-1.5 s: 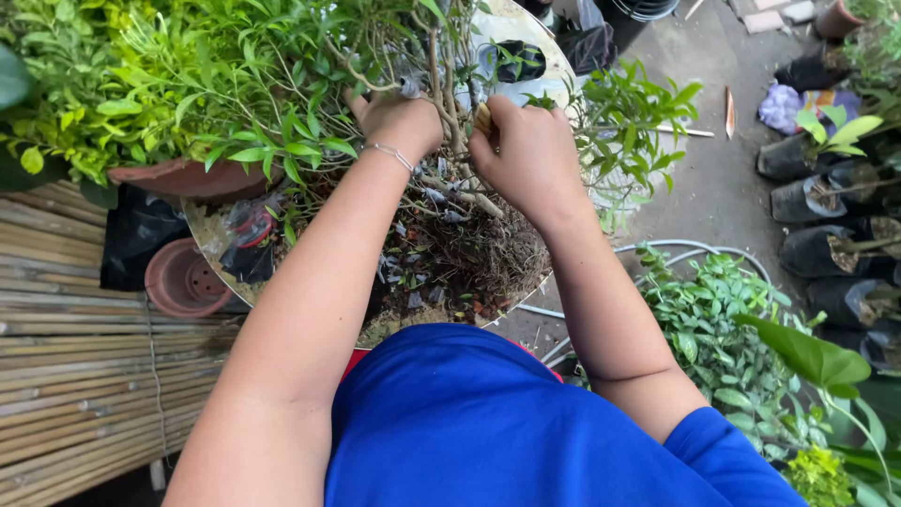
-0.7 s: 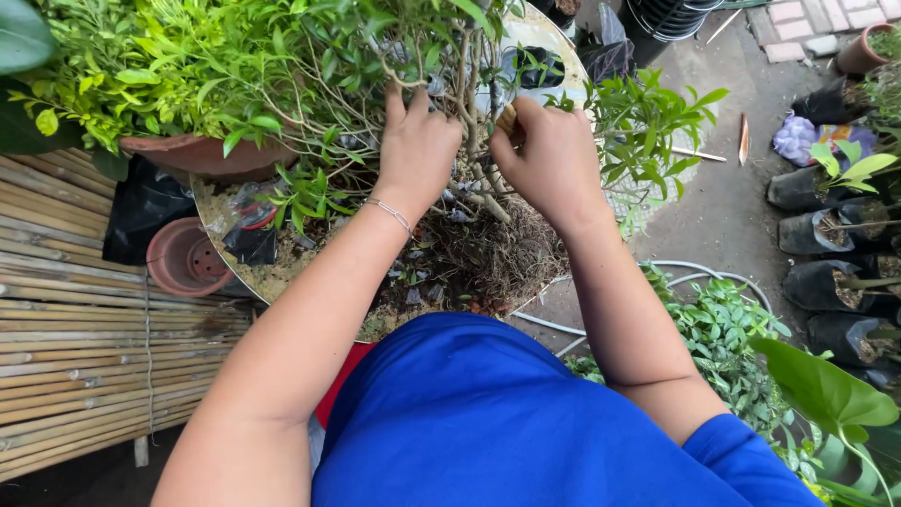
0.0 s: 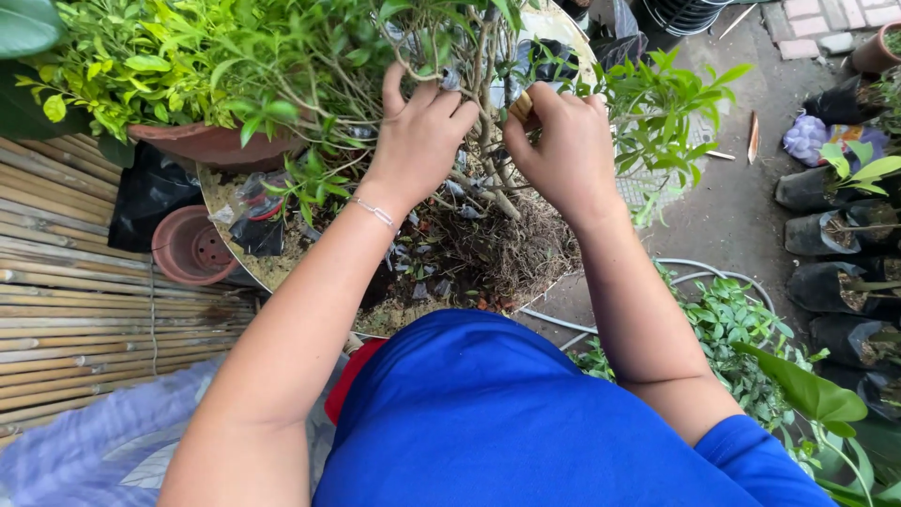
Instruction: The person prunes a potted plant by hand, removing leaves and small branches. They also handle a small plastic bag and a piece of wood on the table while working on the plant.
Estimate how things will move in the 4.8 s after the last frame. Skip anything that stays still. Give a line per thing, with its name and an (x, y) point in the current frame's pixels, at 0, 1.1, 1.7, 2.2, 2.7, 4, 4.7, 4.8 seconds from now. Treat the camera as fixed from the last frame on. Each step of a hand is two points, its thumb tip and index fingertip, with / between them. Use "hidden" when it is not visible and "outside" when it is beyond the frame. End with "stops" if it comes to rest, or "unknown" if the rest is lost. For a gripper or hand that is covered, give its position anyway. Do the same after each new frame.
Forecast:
uprooted leafy shrub with bare roots: (480, 110) (467, 170) (469, 204) (493, 150) (450, 136) (319, 240) stops
small wooden-handled knife: (521, 107) (419, 292) (477, 235) (516, 198) (487, 182) (447, 268) (303, 263) (314, 258)
small clear plastic bag: (259, 194) (259, 194) (259, 194) (259, 194) (259, 194) (256, 201) (257, 277) (261, 285)
left hand: (456, 117)/(466, 119) (259, 259)/(248, 244) (395, 224)/(412, 207) (428, 107)/(412, 91) (337, 166)/(348, 157) (241, 212)/(226, 195) (268, 279)/(258, 279) (266, 289)/(258, 285)
right hand: (514, 118)/(530, 122) (413, 311)/(414, 300) (499, 274)/(501, 255) (509, 199)/(500, 196) (476, 190)/(476, 187) (435, 281)/(452, 278) (306, 262)/(293, 262) (317, 258)/(308, 256)

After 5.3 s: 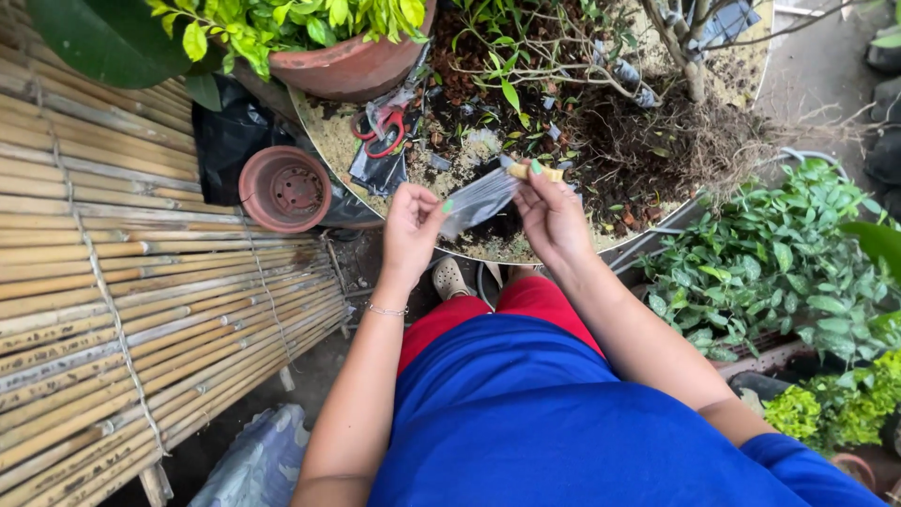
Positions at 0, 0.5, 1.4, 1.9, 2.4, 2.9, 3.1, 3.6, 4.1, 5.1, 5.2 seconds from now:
small wooden-handled knife: (532, 170) (541, 200) (483, 205) (513, 134) (496, 208) (498, 208) (483, 230) (442, 215) (426, 212) (454, 230) (461, 236)
small clear plastic bag: (479, 200) (466, 218) (369, 244) (435, 247) (439, 250) (454, 222) (443, 223) (420, 216) (413, 212) (432, 218) (436, 220)
small gray plastic scrap: (453, 199) (453, 199) (453, 199) (497, 108) (502, 102) stops
left hand: (446, 204)/(434, 202) (436, 230)/(452, 216) (348, 264)/(361, 233) (405, 255)/(430, 230) (411, 257)/(437, 234) (432, 230)/(449, 215) (422, 230)/(437, 212) (414, 220)/(418, 205) stops
right hand: (537, 171)/(526, 164) (548, 201)/(540, 193) (479, 207)/(472, 193) (509, 133)/(499, 120) (484, 214)/(472, 210) (492, 215)/(488, 205) (477, 240)/(472, 229) (440, 223)/(438, 213) (428, 221)/(427, 208) (458, 238)/(459, 229) (466, 243)/(467, 235)

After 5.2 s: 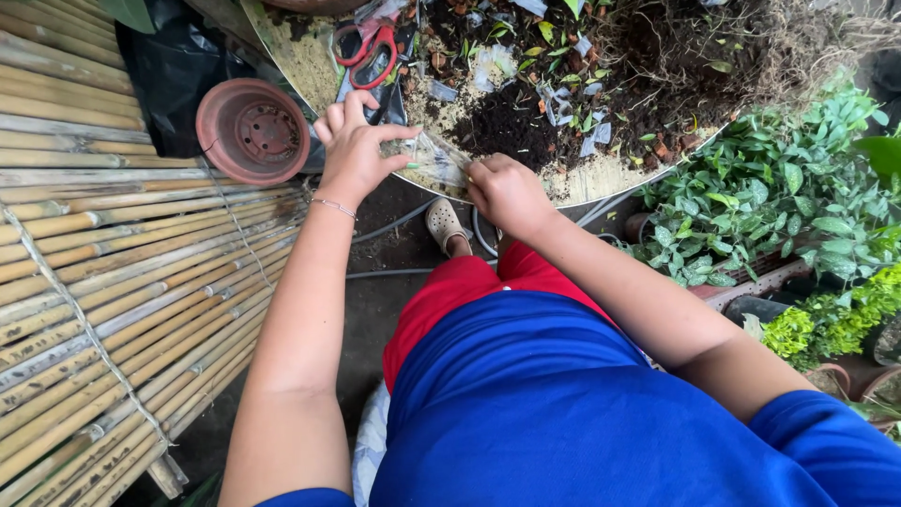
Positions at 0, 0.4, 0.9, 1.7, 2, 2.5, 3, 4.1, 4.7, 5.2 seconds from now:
small wooden-handled knife: (469, 177) (501, 193) (458, 53) (442, 41) stops
small clear plastic bag: (434, 159) (449, 162) (435, 155) (422, 152) (431, 139) (436, 168) (448, 179) (429, 173) (433, 168) (438, 136)
narrow clear plastic strip: hidden hidden hidden hidden (463, 114) (483, 8) (482, 19) stops
left hand: (411, 168)/(416, 137) (410, 166)/(418, 135) (405, 161)/(384, 162) (417, 157)/(425, 151) (419, 140)/(425, 149) (433, 162)/(443, 157) (450, 161)/(461, 161) (429, 161)/(436, 146) (431, 162)/(437, 144) (434, 131)/(443, 117)
right hand: (471, 186)/(472, 175) (504, 201)/(504, 190) (473, 76)/(487, 32) (448, 163)/(447, 156) (497, 107)/(501, 102) (498, 70)/(504, 47) (484, 97)/(477, 99) (498, 136)/(486, 116) (503, 137)/(485, 115) (515, 110)/(507, 89)

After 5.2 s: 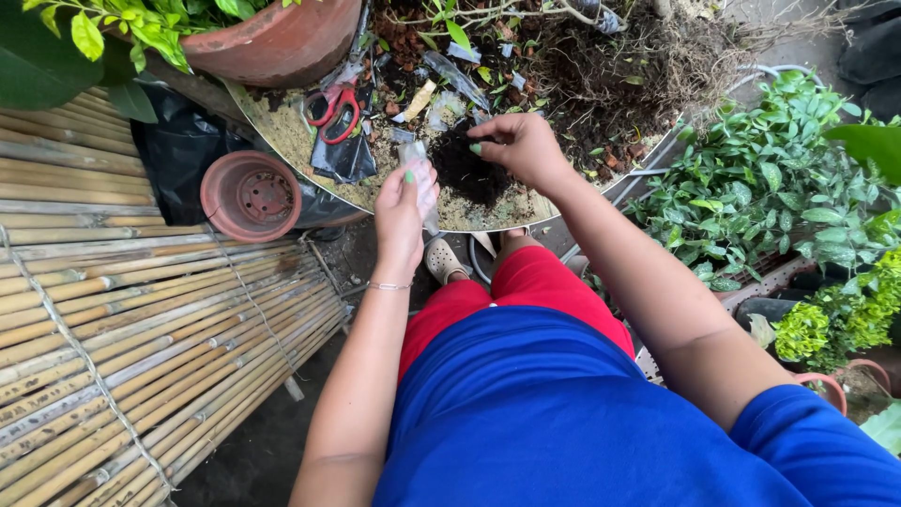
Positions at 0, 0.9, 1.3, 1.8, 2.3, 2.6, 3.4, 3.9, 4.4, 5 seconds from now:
small clear plastic bag: (420, 180) (447, 142) (447, 141) (437, 148) (511, 116) (600, 55) (615, 39) outside outside outside
small clump of dark soil: (476, 141) (457, 153) (456, 150) (445, 154) (515, 120) (601, 59) (617, 45) (650, 3) outside outside
left hand: (415, 177)/(422, 163) (440, 149)/(447, 136) (442, 143)/(445, 124) (431, 144)/(435, 126) (494, 101)/(516, 92) (580, 36)/(603, 27) (595, 27)/(606, 14) outside outside outside
right hand: (483, 150)/(474, 132) (474, 160)/(463, 142) (486, 157)/(478, 138) (499, 159)/(487, 133) (553, 145)/(570, 124) (662, 96)/(666, 78) (747, 28)/(737, 1) outside outside outside

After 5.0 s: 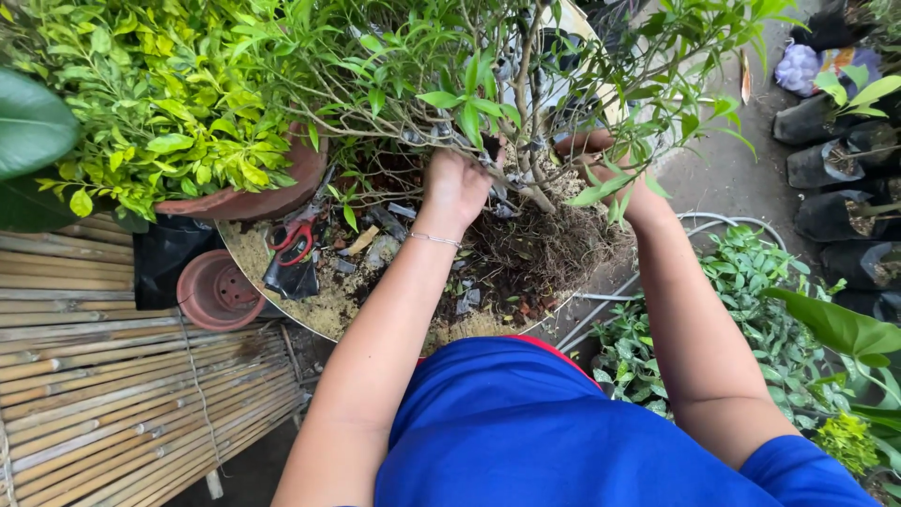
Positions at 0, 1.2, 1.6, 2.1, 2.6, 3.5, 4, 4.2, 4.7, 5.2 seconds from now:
uprooted leafy shrub with bare roots: (524, 115) (520, 120) (514, 119) (502, 123) (498, 125) (473, 140) (475, 142) (485, 140) (487, 135) (488, 128)
small clear plastic bag: (489, 163) (512, 165) (511, 165) (501, 161) (499, 163) (489, 147) (497, 155) (502, 155) (502, 156) (504, 145)
small clump of dark soil: (487, 146) (507, 147) hidden hidden hidden hidden hidden hidden hidden hidden
left hand: (452, 136)/(478, 130) (458, 129)/(494, 121) (439, 143)/(492, 138) (431, 135)/(478, 130) (433, 134)/(484, 135) (433, 127)/(477, 126) (423, 132)/(477, 131) (431, 128)/(474, 128) (424, 138)/(481, 128) (485, 200)/(477, 180)
right hand: (576, 158)/(564, 149) (541, 135)/(527, 123) (535, 132)/(537, 130) (532, 136)/(527, 126) (548, 150)/(531, 124) (528, 146)/(504, 139) (530, 151)/(505, 146) (544, 148)/(522, 142) (550, 145)/(532, 126) (533, 130)/(524, 118)

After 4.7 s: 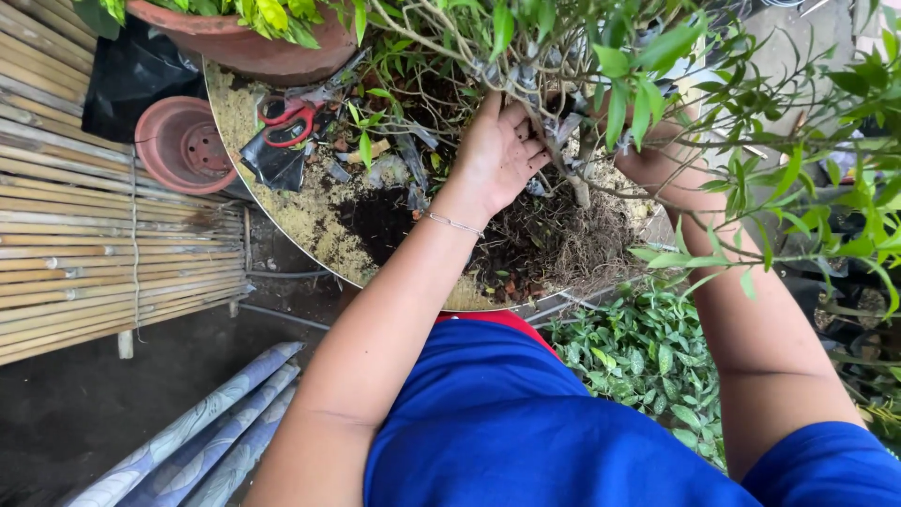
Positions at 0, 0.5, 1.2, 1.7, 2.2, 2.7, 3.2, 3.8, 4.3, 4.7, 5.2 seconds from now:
uprooted leafy shrub with bare roots: (577, 104) (581, 99) (588, 94) (602, 89) (600, 91) (604, 93) (604, 91) (598, 88) stops
left hand: (492, 78)/(554, 93) (536, 174)/(536, 149) (579, 102)/(581, 82) (571, 128)/(581, 117) (562, 135)/(575, 130) (560, 136)/(574, 127) (553, 141)/(568, 135) (560, 110)/(554, 97) (561, 113)/(560, 110) (561, 108)/(563, 95) (575, 130)/(570, 126)
right hand: (614, 142)/(605, 114) (607, 118)/(603, 101) (605, 116)/(606, 106) (615, 110)/(618, 105) (599, 91)/(653, 44) (591, 81)/(651, 24) (605, 118)/(626, 42) (587, 88)/(628, 12) (643, 59)/outside (603, 84)/(668, 9) (689, 55)/(701, 12)

